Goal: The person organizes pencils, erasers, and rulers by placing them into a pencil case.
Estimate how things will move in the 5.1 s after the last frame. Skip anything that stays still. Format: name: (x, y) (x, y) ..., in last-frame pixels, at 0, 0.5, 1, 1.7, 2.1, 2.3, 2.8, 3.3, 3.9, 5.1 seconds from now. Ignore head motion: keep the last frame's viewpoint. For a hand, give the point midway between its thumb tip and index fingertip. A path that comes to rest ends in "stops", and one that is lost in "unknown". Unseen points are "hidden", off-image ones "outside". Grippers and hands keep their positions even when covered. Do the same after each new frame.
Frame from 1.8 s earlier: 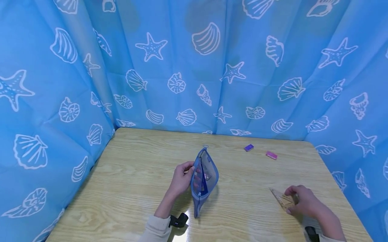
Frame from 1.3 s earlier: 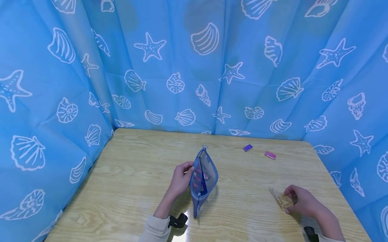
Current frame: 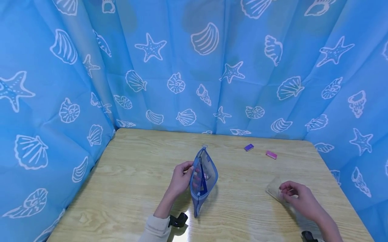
clear triangle ruler: (275, 190) (267, 183) (256, 182) (245, 176) (236, 173) (230, 172) (219, 164) (209, 164) (205, 170) hidden
right hand: (278, 189) (271, 178) (261, 174) (249, 170) (241, 168) (235, 165) (222, 161) (214, 162) (209, 163) (210, 162)

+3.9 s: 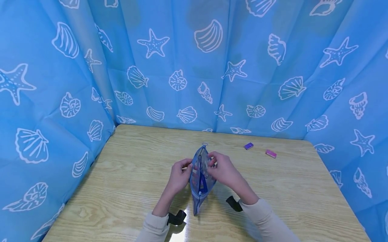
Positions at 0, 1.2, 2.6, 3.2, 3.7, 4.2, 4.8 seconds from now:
right hand: (210, 161) (211, 160) (242, 155) (262, 152) (271, 150) (271, 153) (271, 154)

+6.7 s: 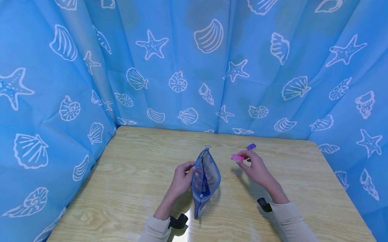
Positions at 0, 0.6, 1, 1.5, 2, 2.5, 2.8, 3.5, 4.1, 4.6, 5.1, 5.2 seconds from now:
blue mesh pencil case: (206, 180) (206, 181) (206, 181) (206, 181) (205, 182) (204, 182) (204, 182) (204, 181) (207, 182) (209, 183) (211, 185) (212, 186)
pink eraser: (238, 158) (227, 159) (221, 161) (216, 166) (213, 173) (210, 178) (208, 180) hidden hidden hidden hidden (202, 201)
left hand: (201, 165) (202, 166) (202, 166) (202, 166) (201, 166) (200, 166) (200, 165) (199, 165) (202, 166) (203, 168) (206, 171) (207, 172)
right hand: (238, 157) (229, 158) (222, 161) (217, 166) (215, 172) (211, 177) (210, 177) (210, 175) (222, 167) (234, 165) (241, 159) (242, 160)

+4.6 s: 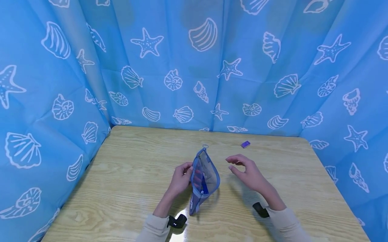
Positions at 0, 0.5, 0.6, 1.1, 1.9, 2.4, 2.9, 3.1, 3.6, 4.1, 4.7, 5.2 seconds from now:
purple eraser: (245, 144) (245, 144) (245, 144) (245, 144) (245, 144) (243, 147) (240, 147) (238, 145) (231, 152) (225, 166) (212, 173) (209, 174)
right hand: (229, 162) (236, 156) (237, 157) (243, 152) (248, 141) (244, 146) (241, 147) (239, 146) (233, 152) (225, 165) (214, 173) (212, 173)

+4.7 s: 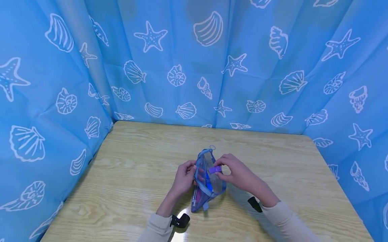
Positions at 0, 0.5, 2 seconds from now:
purple eraser: (215, 169) (212, 171) (212, 179)
left hand: (202, 163) (200, 163) (210, 163)
right hand: (217, 170) (215, 170) (240, 163)

